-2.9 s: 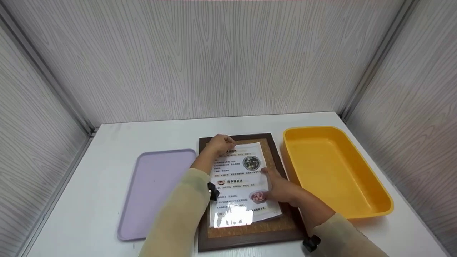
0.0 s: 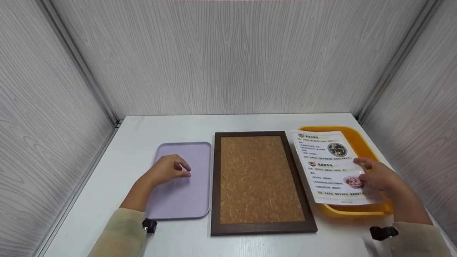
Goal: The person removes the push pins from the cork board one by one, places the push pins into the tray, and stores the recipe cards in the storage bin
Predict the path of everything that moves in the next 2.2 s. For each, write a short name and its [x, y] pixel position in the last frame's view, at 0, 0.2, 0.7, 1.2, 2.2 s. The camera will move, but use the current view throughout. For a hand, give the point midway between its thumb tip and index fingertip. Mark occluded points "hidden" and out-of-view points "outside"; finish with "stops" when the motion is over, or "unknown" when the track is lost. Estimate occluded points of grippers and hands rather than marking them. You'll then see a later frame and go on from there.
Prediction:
laminated recipe card: [333, 166] [337, 166] [344, 171] stops
right hand: [353, 166] [357, 166] [364, 167] [360, 165] [360, 158]

